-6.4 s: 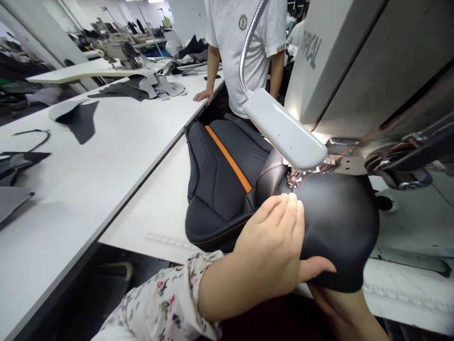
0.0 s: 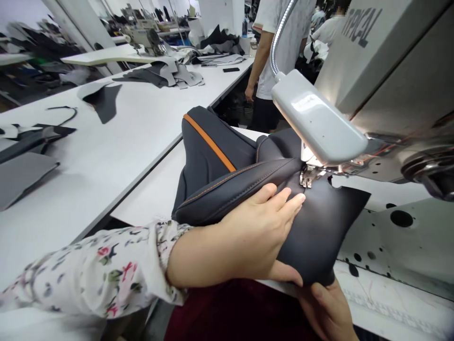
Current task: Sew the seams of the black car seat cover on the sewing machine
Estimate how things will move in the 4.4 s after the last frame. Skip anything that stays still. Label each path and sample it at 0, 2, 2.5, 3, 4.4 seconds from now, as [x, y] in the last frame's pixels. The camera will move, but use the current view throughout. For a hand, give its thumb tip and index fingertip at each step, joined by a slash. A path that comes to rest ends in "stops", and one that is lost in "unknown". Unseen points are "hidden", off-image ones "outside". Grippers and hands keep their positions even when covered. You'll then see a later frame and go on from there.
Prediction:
black seat cover with orange stripe: [252, 185] [252, 277] [235, 241] [247, 196] [241, 224]
right hand: [313, 285]/[300, 259] [276, 325]/[268, 281] unknown

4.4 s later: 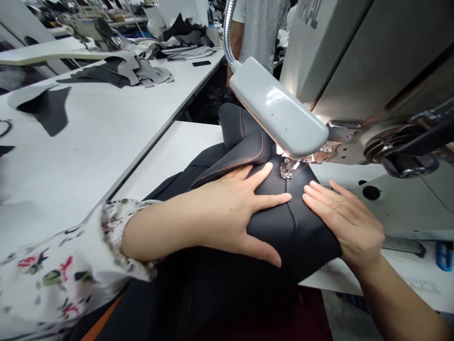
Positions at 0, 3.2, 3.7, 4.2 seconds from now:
black seat cover with orange stripe: [227, 227] [215, 193] [211, 186] [212, 181]
left hand: [275, 266]/[290, 197] [295, 257]/[291, 198] [266, 221]/[287, 206] [273, 211]/[284, 207]

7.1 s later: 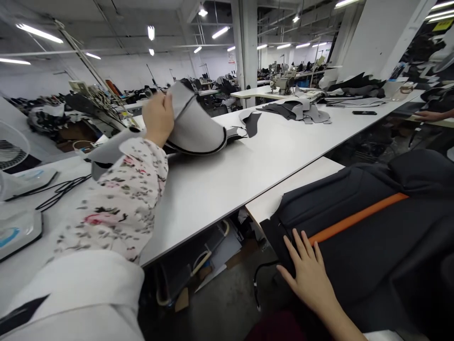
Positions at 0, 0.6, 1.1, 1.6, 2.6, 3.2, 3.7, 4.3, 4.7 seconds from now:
black seat cover with orange stripe: [369, 223] outside stops
black seat cover with grey backing: [188, 128] [253, 214] [391, 278] [381, 287] [396, 286] [411, 291] [405, 286] [408, 286] [422, 289]
left hand: [182, 110]/[179, 118] [329, 264]/[325, 259] unknown
right hand: [281, 266]/[286, 240] [338, 272]/[337, 252] unknown

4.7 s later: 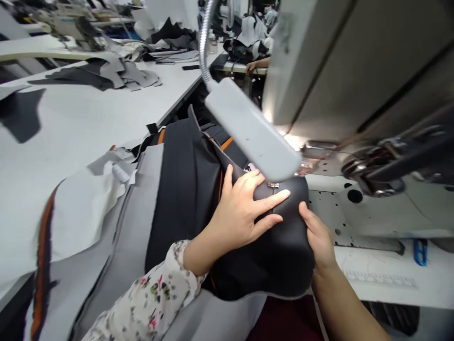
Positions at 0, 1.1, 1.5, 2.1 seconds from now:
left hand: [280, 216]/[286, 193] [258, 198]/[273, 194] [260, 199]/[275, 195] [258, 204]/[273, 195]
right hand: [297, 202]/[282, 203] [320, 222]/[318, 206] unknown

